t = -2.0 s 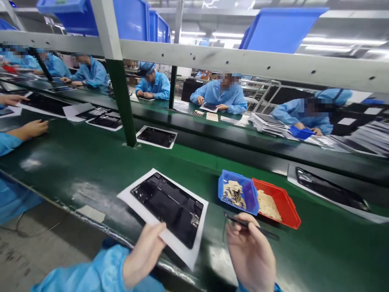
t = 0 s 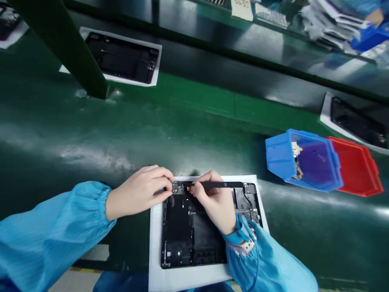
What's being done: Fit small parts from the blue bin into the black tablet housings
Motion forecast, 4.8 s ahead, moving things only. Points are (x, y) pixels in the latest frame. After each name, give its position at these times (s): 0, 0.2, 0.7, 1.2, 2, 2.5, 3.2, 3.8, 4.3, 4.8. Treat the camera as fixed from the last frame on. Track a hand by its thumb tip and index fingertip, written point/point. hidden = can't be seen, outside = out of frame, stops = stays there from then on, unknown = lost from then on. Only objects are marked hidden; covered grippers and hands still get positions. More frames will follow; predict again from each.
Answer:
black tweezers: (218, 185) (216, 184) (216, 185) (214, 185) (220, 185) (219, 186) (234, 202) (194, 209) (199, 202) (185, 231)
left hand: (170, 189)/(167, 192) (170, 189)/(168, 192) (171, 189)/(167, 192) (171, 192)/(172, 190) (169, 191)/(178, 184) (167, 192)/(179, 185) (167, 193)/(176, 182) (170, 196)/(177, 187) (171, 199)/(177, 187) (170, 206)/(180, 185)
right hand: (194, 181)/(196, 186) (193, 181)/(195, 186) (192, 183)/(195, 187) (192, 183)/(194, 187) (197, 181)/(199, 186) (197, 181)/(199, 186) (220, 189)/(213, 192) (189, 196)/(190, 199) (193, 189)/(192, 190) (181, 205)/(183, 208)

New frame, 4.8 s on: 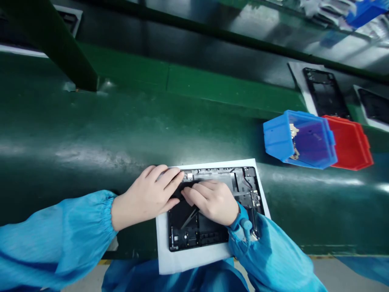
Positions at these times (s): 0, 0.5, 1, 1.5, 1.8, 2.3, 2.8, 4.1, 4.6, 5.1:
black tablet housing on white sheet: (211, 211) (212, 210) (212, 210) (210, 210) (209, 210) (206, 209) (202, 195) (179, 189) (156, 88) (141, 61)
black tweezers: (191, 217) (195, 192) (197, 187) (228, 184) (213, 184) (226, 185) (359, 209) (346, 228) hidden hidden
left hand: (174, 195)/(182, 174) (174, 192)/(182, 174) (174, 191)/(183, 177) (174, 189)/(184, 179) (174, 189)/(182, 179) (172, 189)/(180, 179) (165, 175)/(169, 171) (208, 177)/(203, 177) (199, 42)/(198, 47) (265, 70)/(255, 72)
right hand: (185, 192)/(187, 196) (190, 177)/(188, 177) (194, 177)/(192, 179) (204, 177)/(195, 176) (195, 179)/(188, 172) (204, 175)/(203, 165) (326, 178)/(306, 173) (318, 209)/(319, 213) unknown

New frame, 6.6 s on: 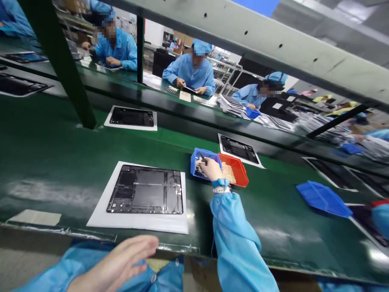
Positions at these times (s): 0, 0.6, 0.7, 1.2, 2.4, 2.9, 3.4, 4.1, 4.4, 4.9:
black tablet housing on white sheet: (146, 190) (147, 194) (146, 192) (152, 201) stops
black tweezers: hidden (202, 156) (203, 155) (209, 162) (234, 174) (220, 177) (189, 180) (197, 181) (213, 193) (217, 186)
small black and gold flex cable: hidden hidden hidden (198, 162) (178, 175) (175, 175) (178, 176) (184, 175) (182, 178) (180, 183)
left hand: (147, 234)/(155, 235) (164, 231)/(165, 224) (163, 228)/(165, 223) (172, 192)/(174, 191) (176, 175)/(179, 177) (174, 175)/(173, 173) (175, 175)/(177, 175) (169, 164)/(170, 168) (213, 158)/(212, 160) (216, 151)/(218, 152)
right hand: (200, 159)/(201, 157) (198, 158)/(199, 157) (199, 158)/(200, 156) (193, 162)/(192, 163) (222, 166)/(220, 167) (211, 170)/(208, 168) (179, 178)/(177, 179) (185, 178)/(185, 178) (222, 214)/(196, 200) (223, 197)/(200, 181)

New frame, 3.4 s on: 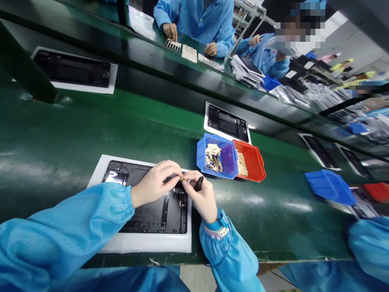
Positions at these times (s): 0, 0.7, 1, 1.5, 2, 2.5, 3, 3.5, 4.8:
black tablet housing on white sheet: (146, 204) (146, 204) (146, 204) (146, 204) (146, 204) (146, 204) (146, 204) (146, 204) (151, 195)
black tweezers: (198, 184) (210, 190) (233, 209) (243, 203) (194, 193) (197, 188) (192, 188) (187, 186) (180, 169)
small black and gold flex cable: (183, 178) (191, 179) (190, 186) (188, 200) (184, 221) (162, 192) (158, 188) (158, 188) (154, 160)
left hand: (179, 177)/(181, 177) (170, 161)/(171, 166) (234, 154)/(232, 156) (242, 145)/(243, 146) (183, 220)/(177, 223) (153, 185)/(150, 190) (150, 182)/(146, 188) (154, 183)/(149, 190) (121, 164)/(123, 166)
right hand: (183, 180)/(181, 181) (194, 184)/(192, 182) (249, 247)/(208, 214) (254, 226)/(217, 192) (173, 216)/(169, 160) (192, 181)/(182, 179) (184, 186)/(177, 180) (180, 183)/(173, 181) (175, 159)/(170, 162)

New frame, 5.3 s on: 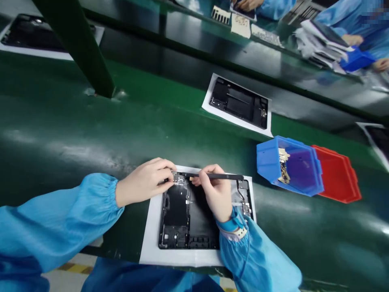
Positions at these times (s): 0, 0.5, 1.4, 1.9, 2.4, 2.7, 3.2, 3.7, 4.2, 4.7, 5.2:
black tweezers: (218, 176) (213, 175) (213, 174) (212, 175) (212, 174) (211, 175) (213, 174) (212, 173) (210, 175) (209, 175) (216, 177)
left hand: (173, 179)/(170, 182) (172, 178)/(170, 183) (170, 180)/(169, 183) (170, 180)/(170, 182) (170, 180)/(170, 182) (171, 179)/(170, 182) (171, 178)/(171, 182) (171, 179)/(171, 181) (170, 179)/(171, 181) (171, 183)/(180, 177) (171, 183)/(180, 175)
right hand: (199, 170)/(201, 176) (194, 170)/(196, 177) (193, 171)/(197, 177) (193, 171)/(195, 177) (193, 170)/(195, 176) (192, 171)/(195, 177) (193, 169)/(196, 175) (192, 170)/(195, 175) (192, 172)/(194, 177) (191, 172)/(193, 177) (198, 170)/(201, 177)

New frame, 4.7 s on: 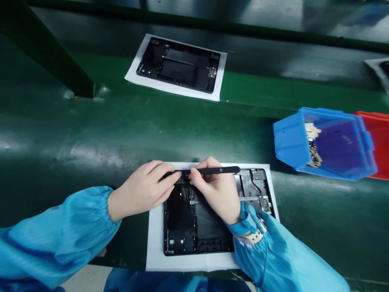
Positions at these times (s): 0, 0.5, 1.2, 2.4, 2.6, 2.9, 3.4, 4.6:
black tablet housing on white sheet: (211, 214) (206, 215) (203, 213) (205, 212) (206, 213) (207, 217) (207, 216) (205, 210)
black tweezers: (213, 170) (221, 172) (224, 175) (238, 174) (242, 180) (218, 187) (207, 189) (183, 218)
left hand: (170, 184)/(180, 175) (170, 184)/(180, 173) (170, 184)/(181, 175) (178, 189)/(188, 172) (184, 198)/(191, 174) (170, 195)/(176, 185) (161, 185)/(169, 179) (171, 190)/(181, 175)
right hand: (191, 169)/(194, 174) (198, 166)/(204, 173) (199, 169)/(204, 177) (211, 165)/(213, 174) (220, 169)/(219, 169) (195, 178)/(191, 173) (187, 181)/(179, 177) (182, 191)/(180, 193)

